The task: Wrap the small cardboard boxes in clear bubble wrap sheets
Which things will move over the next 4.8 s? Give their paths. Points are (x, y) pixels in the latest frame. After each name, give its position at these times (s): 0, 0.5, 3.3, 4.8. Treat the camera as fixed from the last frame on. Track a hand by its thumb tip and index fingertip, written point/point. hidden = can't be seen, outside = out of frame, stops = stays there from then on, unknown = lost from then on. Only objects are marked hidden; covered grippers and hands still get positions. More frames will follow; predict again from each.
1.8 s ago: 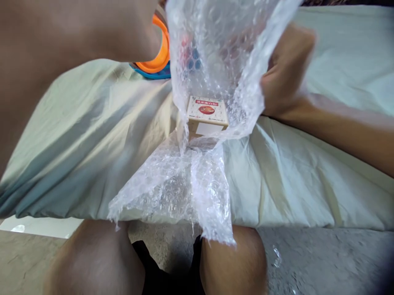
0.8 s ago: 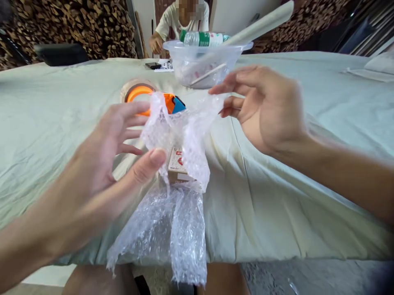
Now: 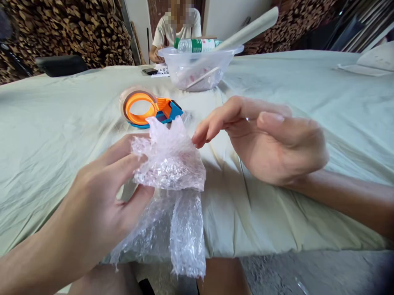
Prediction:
clear bubble wrap sheet: (171, 180) (176, 184) (181, 178) (176, 177)
strip of clear tape: (247, 120) (239, 131) (241, 229) (222, 207)
left hand: (153, 171)/(162, 177) (171, 166)/(167, 141) (179, 156)/(184, 141) (159, 195)/(173, 169)
right hand: (240, 114)/(219, 144) (233, 129)/(210, 153) outside/(209, 259) (230, 227)/(196, 200)

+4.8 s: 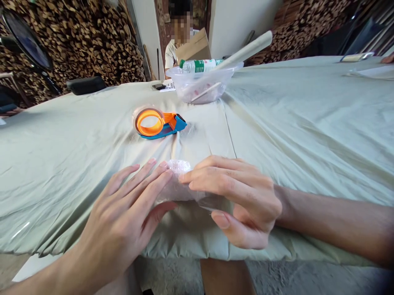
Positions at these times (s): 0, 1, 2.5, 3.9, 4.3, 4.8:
clear bubble wrap sheet: (176, 181) (190, 173) (194, 174) (193, 171) (195, 173) (196, 172)
strip of clear tape: (209, 205) (213, 137) hidden hidden (218, 133) (218, 135)
left hand: (163, 197)/(174, 175) (179, 177)/(191, 165) (184, 170)/(198, 167) (189, 158)/(193, 151) (196, 161)/(205, 161) (187, 180)/(196, 171)
right hand: (214, 220)/(190, 199) (213, 145)/(216, 130) (211, 155)/(201, 157) (221, 127)/(220, 119) (217, 132)/(219, 127) (218, 140)/(214, 130)

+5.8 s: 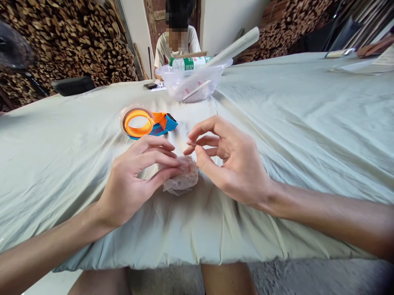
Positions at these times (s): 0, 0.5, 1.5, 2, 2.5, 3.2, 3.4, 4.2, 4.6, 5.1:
clear bubble wrap sheet: (182, 175) (181, 174) (180, 178) (179, 175) (176, 174) (174, 173) (173, 173) (167, 169) (171, 166) (168, 164)
left hand: (178, 167)/(179, 166) (165, 173)/(182, 169) (164, 175)/(176, 172) (159, 173)/(173, 173) (157, 170)/(171, 170) (165, 169)/(166, 155) (164, 170)/(164, 156) (175, 183)/(172, 144) (177, 185)/(171, 140) (159, 169)/(174, 146)
right hand: (196, 151)/(191, 143) (197, 153)/(185, 156) (192, 161)/(180, 169) (197, 160)/(182, 166) (200, 162)/(192, 168) (203, 171)/(190, 169) (209, 170)/(191, 173) (177, 183)/(167, 152) (177, 179)/(169, 155) (183, 170)/(166, 147)

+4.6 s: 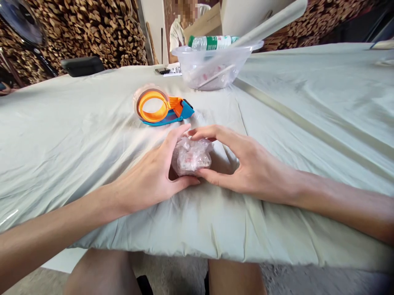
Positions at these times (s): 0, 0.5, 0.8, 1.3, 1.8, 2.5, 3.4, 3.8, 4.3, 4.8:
small cardboard box with red and white label: (193, 158) hidden hidden hidden hidden hidden hidden hidden hidden (169, 139)
clear bubble wrap sheet: (191, 155) (190, 152) (191, 156) (197, 166) (193, 162) (191, 157) (193, 159) (190, 160) (172, 137) (168, 134)
strip of clear tape: hidden hidden hidden hidden hidden hidden (205, 139) (214, 140) (211, 156) (224, 165)
left hand: (195, 176)/(194, 126) (178, 158)/(202, 131) (175, 160)/(205, 138) (183, 166)/(209, 166) (177, 164)/(200, 154) (185, 163)/(195, 142) (184, 168)/(193, 146) (183, 169)/(203, 141) (182, 140)/(168, 130) (173, 132)/(170, 117)
right hand: (197, 170)/(191, 142) (208, 160)/(194, 131) (209, 154)/(202, 140) (210, 165)/(220, 169) (211, 174)/(213, 160) (212, 147)/(221, 156) (218, 142)/(213, 145) (224, 144)/(223, 151) (223, 158)/(226, 168) (239, 155)/(253, 167)

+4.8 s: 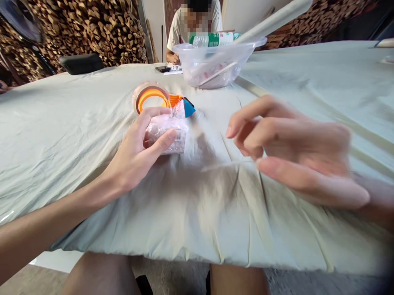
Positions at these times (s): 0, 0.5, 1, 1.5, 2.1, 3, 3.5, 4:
small cardboard box with red and white label: (169, 138) (176, 151) (175, 155) stops
clear bubble wrap sheet: (169, 133) (178, 139) stops
strip of clear tape: (228, 166) (222, 173) hidden hidden hidden hidden hidden hidden
left hand: (174, 131)/(171, 115) (180, 157)/(188, 105) unknown
right hand: (245, 156)/(259, 168) (221, 160)/(255, 152) (214, 168)/(227, 156) (212, 157)/(202, 123) (208, 149)/(207, 130) (234, 110)/(228, 84) (243, 108)/(243, 84) (235, 89)/(227, 80)

